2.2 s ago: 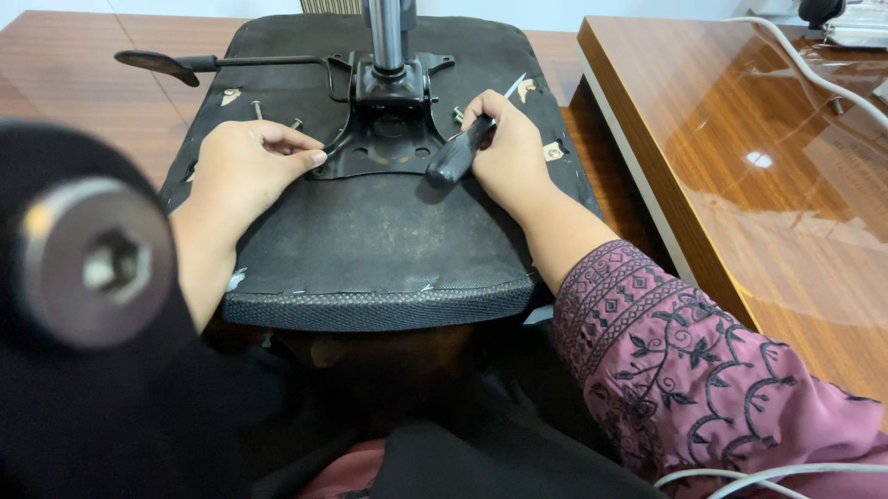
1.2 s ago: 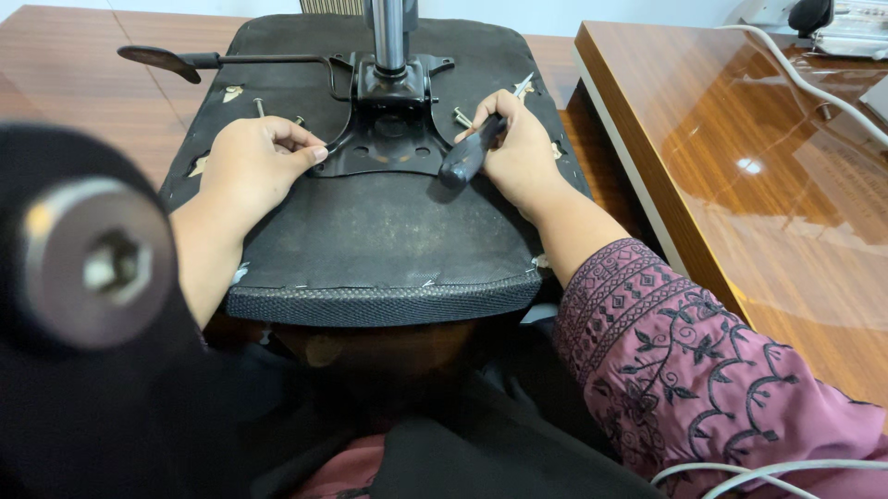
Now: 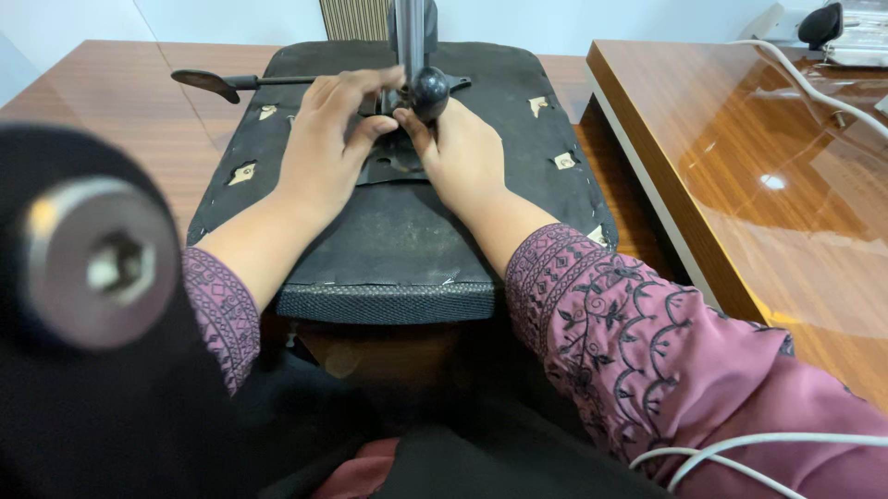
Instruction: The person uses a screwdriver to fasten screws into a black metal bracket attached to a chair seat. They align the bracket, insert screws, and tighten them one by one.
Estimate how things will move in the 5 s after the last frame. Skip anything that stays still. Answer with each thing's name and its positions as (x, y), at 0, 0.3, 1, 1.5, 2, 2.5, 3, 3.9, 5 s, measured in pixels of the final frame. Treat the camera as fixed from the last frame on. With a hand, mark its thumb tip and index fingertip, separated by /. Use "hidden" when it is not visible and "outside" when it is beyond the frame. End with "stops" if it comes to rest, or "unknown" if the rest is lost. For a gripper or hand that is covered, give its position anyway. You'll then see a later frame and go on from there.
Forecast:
black-handled screwdriver: (425, 94) (396, 115) (398, 147) (402, 141) (426, 157) (427, 171) (428, 191) (422, 194) (422, 194)
left hand: (392, 122)/(394, 79) (410, 141)/(407, 86) (398, 152)/(414, 128) (403, 153)/(413, 121) (394, 150)/(378, 115) (366, 166)/(349, 144) (343, 175)/(303, 141) (306, 154)/(261, 124) (307, 154)/(259, 114)
right hand: (402, 116)/(416, 114) (403, 136)/(409, 104) (412, 145)/(428, 127) (418, 148)/(420, 121) (393, 151)/(417, 122) (399, 160)/(425, 120) (408, 185)/(407, 162) (503, 139)/(580, 117) (508, 140)/(583, 123)

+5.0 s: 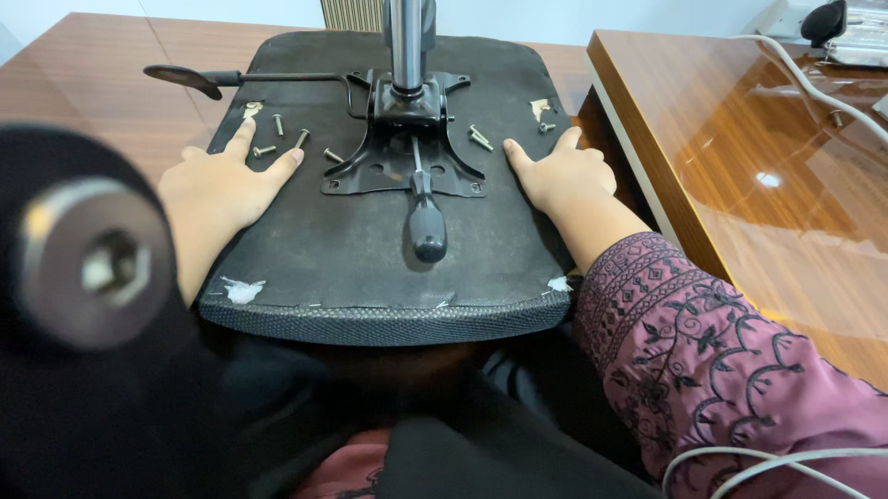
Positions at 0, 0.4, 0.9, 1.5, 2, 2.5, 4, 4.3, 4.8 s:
black-handled screwdriver: (423, 202) (423, 202) (423, 202) (423, 202) (423, 202) (402, 211) (354, 94) (361, 87) (336, 108)
left hand: (299, 157)/(247, 113) (300, 157)/(245, 117) (299, 157)/(243, 121) (298, 159)/(242, 120) (384, 166)/(396, 139) (394, 181)/(401, 162) (369, 117)/(350, 84) (371, 113)/(350, 68) (381, 128)/(343, 103)
right hand: (507, 146)/(581, 130) (506, 146)/(583, 130) (509, 146)/(585, 131) (511, 149)/(584, 133) (456, 190)/(424, 168) (418, 214)/(398, 186) (387, 121)/(383, 85) (387, 121)/(384, 84) (381, 132)/(363, 95)

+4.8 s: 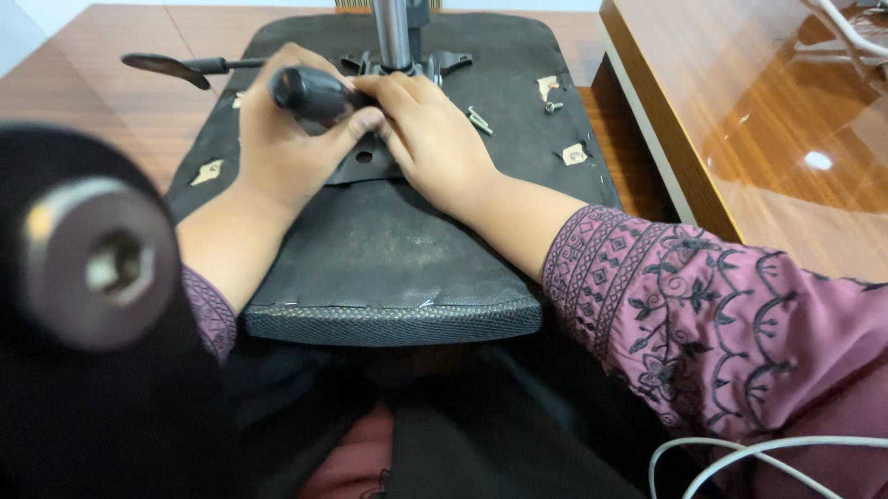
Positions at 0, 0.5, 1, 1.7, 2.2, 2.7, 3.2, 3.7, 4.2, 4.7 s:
black-handled screwdriver: (330, 98) (349, 104) (384, 90) (371, 95) (382, 89) (378, 92) (374, 94) (385, 77) (383, 50) (377, 39)
left hand: (379, 117)/(337, 93) (392, 120)/(353, 100) (403, 120)/(378, 78) (397, 116)/(373, 78) (402, 117)/(380, 68) (411, 110)/(372, 69) (419, 111)/(373, 77) (403, 102)/(381, 45) (415, 86)/(387, 34) (405, 61)/(373, 42)
right hand: (378, 121)/(357, 83) (393, 128)/(373, 94) (401, 121)/(414, 90) (405, 122)/(398, 93) (403, 120)/(405, 91) (405, 115)/(401, 86) (409, 116)/(398, 86) (406, 108)/(404, 76) (410, 91)/(406, 58) (401, 84)/(402, 56)

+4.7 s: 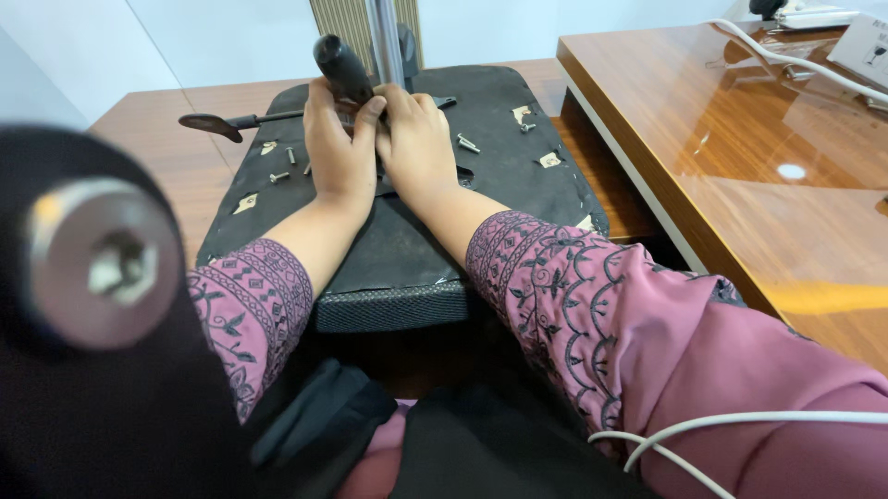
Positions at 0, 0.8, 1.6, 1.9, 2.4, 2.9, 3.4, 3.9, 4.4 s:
black-handled screwdriver: (355, 83) (361, 102) (344, 97) (329, 101) (308, 98) (316, 95) (314, 101) (316, 103) (311, 114)
left hand: (376, 99)/(349, 86) (380, 122)/(353, 84) (358, 110)/(345, 82) (342, 114)/(324, 84) (318, 98)/(291, 78) (308, 99)/(299, 82) (299, 100)/(291, 80) stops
right hand: (375, 118)/(375, 95) (381, 133)/(380, 108) (371, 130)/(365, 99) (358, 130)/(350, 97) (338, 126)/(343, 103) (342, 120)/(346, 98) (342, 127)/(349, 118) (345, 128)/(350, 118) (349, 136)/(355, 129)

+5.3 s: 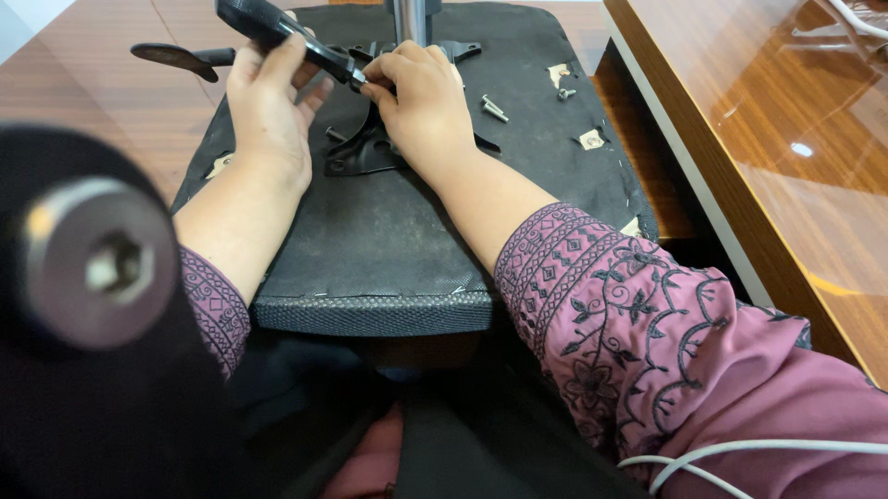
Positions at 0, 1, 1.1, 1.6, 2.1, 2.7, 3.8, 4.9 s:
black-handled screwdriver: (319, 54) (309, 80) (308, 85) (307, 75) (309, 58) (306, 61) (310, 58) (301, 55)
left hand: (291, 36)/(291, 27) (296, 67)/(277, 52) (286, 65)/(275, 59) (262, 61)/(265, 43) (248, 3)/(285, 29) (217, 23)/(256, 19) (246, 19)/(256, 9) (235, 28)/(232, 1)
right hand: (366, 87)/(370, 78) (363, 103)/(372, 96) (364, 106)/(373, 96) (367, 102)/(365, 93) (372, 97)/(368, 85) stops

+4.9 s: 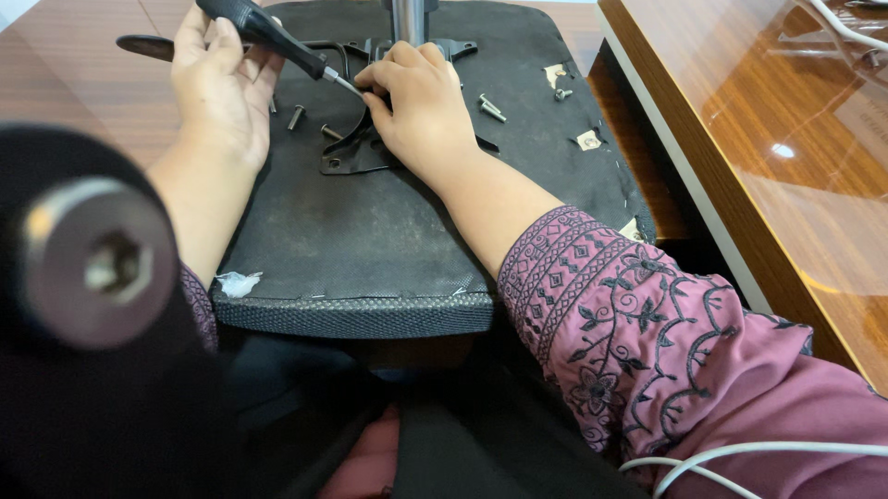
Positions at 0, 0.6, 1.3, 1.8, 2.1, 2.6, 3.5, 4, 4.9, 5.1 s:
black-handled screwdriver: (294, 51) (302, 55) (305, 53) (309, 59) (311, 64) (312, 67) (305, 72) (303, 71) (322, 73) (327, 69)
left hand: (224, 21)/outside (235, 24)/outside (253, 26)/outside (267, 28)/outside (256, 42)/(220, 9) (250, 26)/(223, 22) (232, 28)/(208, 15) (227, 24)/(209, 23) (260, 16)/(245, 15) (278, 20)/(259, 20)
right hand: (367, 98)/(362, 85) (367, 98)/(361, 87) (368, 96)/(362, 85) (364, 100)/(362, 85) (360, 102)/(360, 84) (363, 115)/(361, 87) (388, 135)/(402, 121) (394, 120)/(399, 114) (390, 122)/(374, 93) (386, 115)/(367, 70)

